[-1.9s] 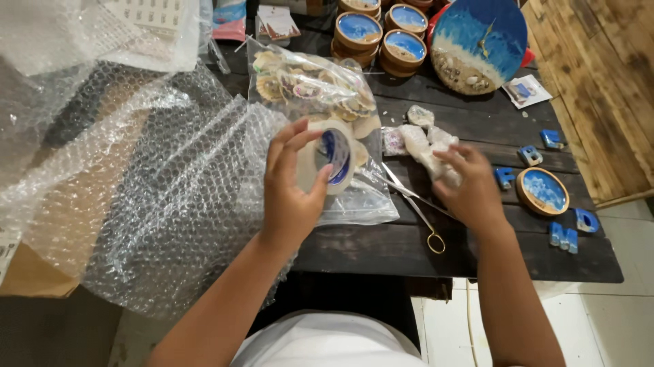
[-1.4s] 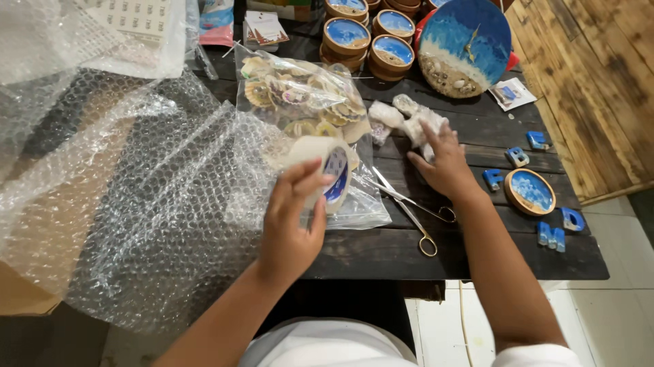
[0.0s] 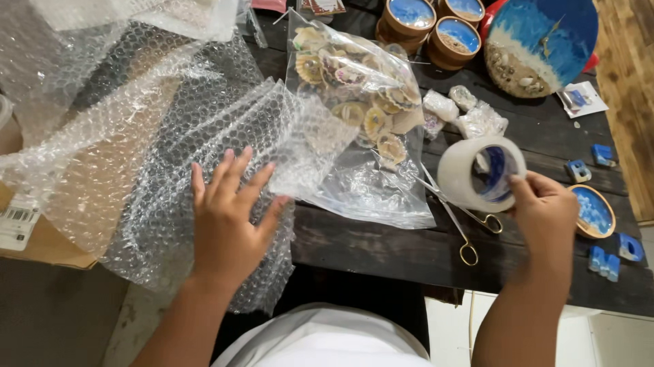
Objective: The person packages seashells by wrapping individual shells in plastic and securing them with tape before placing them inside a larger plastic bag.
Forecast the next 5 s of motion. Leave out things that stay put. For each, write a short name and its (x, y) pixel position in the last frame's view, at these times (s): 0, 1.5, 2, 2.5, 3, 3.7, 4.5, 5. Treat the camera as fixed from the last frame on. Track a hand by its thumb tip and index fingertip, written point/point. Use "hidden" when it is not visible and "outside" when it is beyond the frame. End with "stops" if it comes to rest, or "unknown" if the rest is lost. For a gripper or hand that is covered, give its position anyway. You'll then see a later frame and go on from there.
roll of clear packing tape: (481, 174) (550, 223) stops
gold-handled scissors: (456, 214) (445, 221) (466, 245) stops
large bubble wrap sheet: (174, 158) (158, 182) (153, 193) stops
left hand: (287, 198)/(273, 167) (328, 218)/(330, 210) (353, 195)/(349, 191) (374, 181)/(375, 174) (374, 187)/(373, 179) (379, 173)/(378, 167) (369, 153)/(371, 146) (344, 178)/(348, 168)
right hand: (513, 177)/(508, 176) (455, 252)/(465, 231) (391, 243)/(366, 228) (361, 170)/(368, 170) (364, 166)/(368, 165) (367, 169)/(369, 168) (370, 182)/(368, 167) (463, 117)/(465, 105)

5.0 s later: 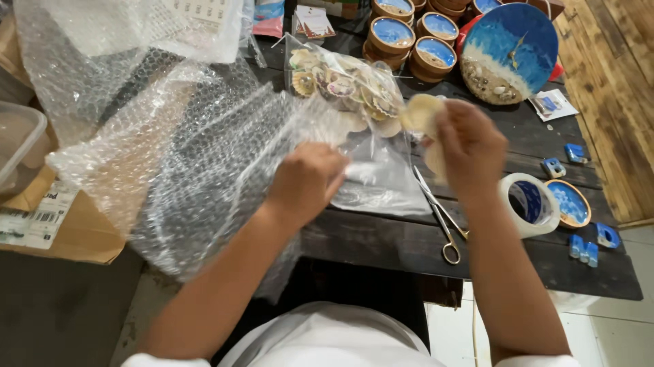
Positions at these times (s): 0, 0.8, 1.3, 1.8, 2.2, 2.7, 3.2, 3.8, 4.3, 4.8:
gold-handled scissors: (439, 212) (439, 212) (439, 212) (445, 226) (452, 238) (458, 257) (442, 309) (416, 292) (417, 288) (413, 282)
large bubble wrap sheet: (194, 168) (182, 167) (237, 153) (252, 156) (253, 161) (262, 151) (269, 159) (291, 159) (304, 155) (314, 153)
cream ribbed scallop shell: (435, 158) (379, 155) (399, 174) stops
scallop shell with yellow decoration: (420, 113) (360, 144) (372, 154) stops
left hand: (339, 176)/(342, 167) (242, 186)/(237, 171) (343, 164)/(319, 120) (316, 279)/(306, 194) (306, 242)/(310, 232) (349, 233)/(351, 216) (370, 213)/(366, 214) (385, 233)/(386, 235) (392, 236)/(393, 242) (390, 243)/(391, 244)
right hand: (437, 117)/(438, 107) (373, 168)/(365, 122) (453, 190)/(449, 176) (467, 272)/(477, 260) (462, 281)/(481, 286) (465, 297)/(481, 294) (464, 361)/outside (453, 346)/(407, 355) (444, 354)/(419, 364) (454, 348)/(405, 353)

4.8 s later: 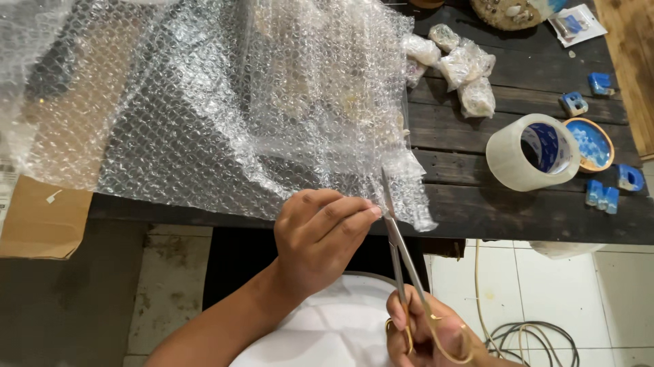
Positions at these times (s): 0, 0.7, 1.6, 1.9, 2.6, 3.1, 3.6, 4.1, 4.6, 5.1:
gold-handled scissors: (404, 260) (402, 260) (386, 257) (387, 256) (390, 253) (396, 243) (403, 219) (405, 199) (392, 189) (396, 165)
left hand: (376, 212)/(377, 213) (373, 208)/(372, 209) (358, 194)/(358, 191) (354, 191)/(354, 195) (349, 193)/(351, 191) (366, 211)/(365, 213) (360, 224)/(368, 223) (341, 243)/(355, 239) (333, 243)/(349, 240) (326, 244)/(344, 243)
right hand: (455, 326)/(401, 325) (480, 322)/(390, 331) (450, 328)/(378, 334) unknown

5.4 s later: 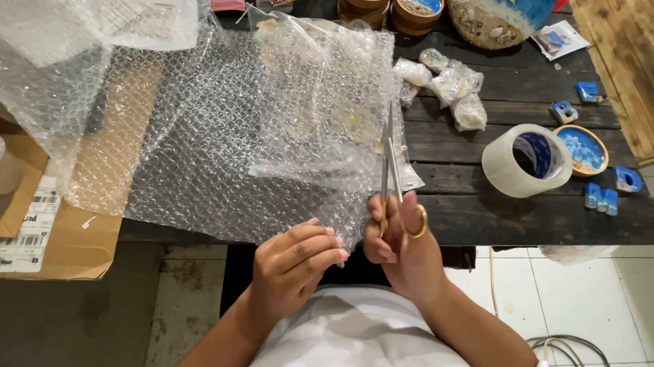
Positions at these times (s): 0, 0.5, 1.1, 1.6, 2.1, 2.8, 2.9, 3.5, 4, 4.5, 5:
gold-handled scissors: (391, 171) (388, 151) (397, 141) (393, 125) (398, 118) (397, 99) (399, 97) (410, 97) (399, 102) (397, 106) (393, 98)
large bubble wrap sheet: (237, 131) (235, 131) (232, 131) (224, 132) (222, 130) (219, 128) (219, 128) (237, 136) (227, 138) stops
left hand: (328, 259)/(344, 256) (328, 254)/(338, 253) (323, 249)/(335, 251) (324, 249)/(336, 251) (323, 244)/(332, 247) (350, 284)/(346, 226) (341, 189)/(339, 156) (389, 13)/(382, 9) (372, 28)/(372, 25) (376, 46)/(371, 45) (379, 43)/(373, 41)
right hand: (410, 194)/(380, 221) (407, 176)/(383, 201) (413, 167)/(392, 191) (402, 145)/(387, 174) (412, 128)/(389, 163) (410, 108)/(397, 149) (411, 111)/(397, 149) (418, 114)/(396, 145) (420, 124)/(391, 154) (421, 125)/(393, 155) (398, 136)/(393, 154)

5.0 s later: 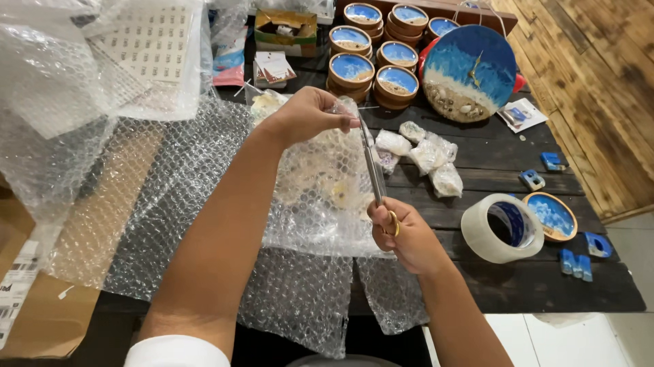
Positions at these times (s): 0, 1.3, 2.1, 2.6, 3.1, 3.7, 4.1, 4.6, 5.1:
gold-handled scissors: (374, 171) (405, 160) (404, 173) (389, 187) (409, 147) (372, 209) (376, 200) stops
large bubble wrap sheet: (217, 204) (197, 195) (167, 214) (151, 214) (138, 227) (129, 209) (129, 217) (132, 252) (132, 252)
narrow bubble wrap strip: (380, 240) (380, 240) (380, 240) (380, 240) (380, 240) (380, 240) (380, 240) (344, 228) (320, 252)
left hand: (360, 127)/(355, 123) (243, 75)/(224, 63) (264, 244)/(231, 210) (249, 228)/(217, 205) (242, 229)/(214, 200) (208, 204)/(194, 190) (218, 172)/(221, 168) (346, 281)/(338, 281) (306, 310)/(309, 277)
right hand: (380, 205)/(376, 222) (410, 175)/(393, 193) (386, 188)/(384, 189) (386, 184)/(376, 192) (410, 131)/(394, 145) (379, 226)/(379, 212) (395, 226)/(395, 205) stops

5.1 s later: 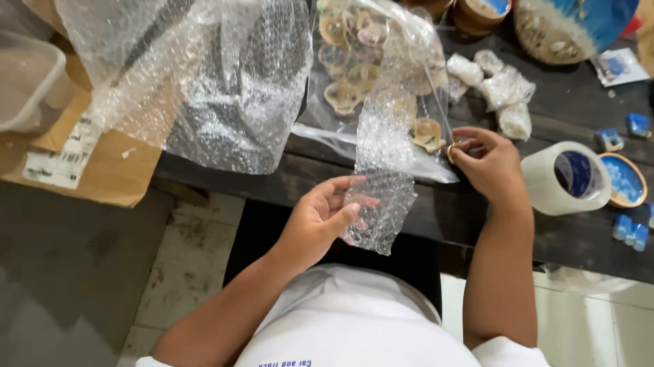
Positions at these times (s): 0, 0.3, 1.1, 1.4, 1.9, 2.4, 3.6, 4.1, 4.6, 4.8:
gold-handled scissors: (441, 120) (436, 118) (432, 115) (426, 114) stops
narrow bubble wrap strip: (384, 153) (381, 153) (359, 162) (344, 163) (355, 170) (367, 174) (374, 171) stops
cream ribbed scallop shell: (426, 134) (426, 134) (426, 134) (426, 134) (422, 136) (490, 161) (367, 253) (363, 256) stops
left hand: (357, 208)/(363, 182) (351, 221)/(359, 190) (312, 200)/(324, 179) (285, 191)/(295, 180) (312, 223)/(323, 210) (329, 227)/(348, 208) (350, 249)/(365, 221) (352, 252)/(365, 230) (360, 268)/(359, 237) (360, 264)/(359, 235)
right hand: (450, 156)/(455, 136) (453, 155)/(449, 139) (457, 138)/(455, 137) (426, 149)/(428, 145) (426, 156)/(426, 147) (505, 159)/(496, 151) (371, 315)/(370, 275) (372, 256)/(382, 256) (373, 274)/(380, 262) (361, 280)/(365, 275)

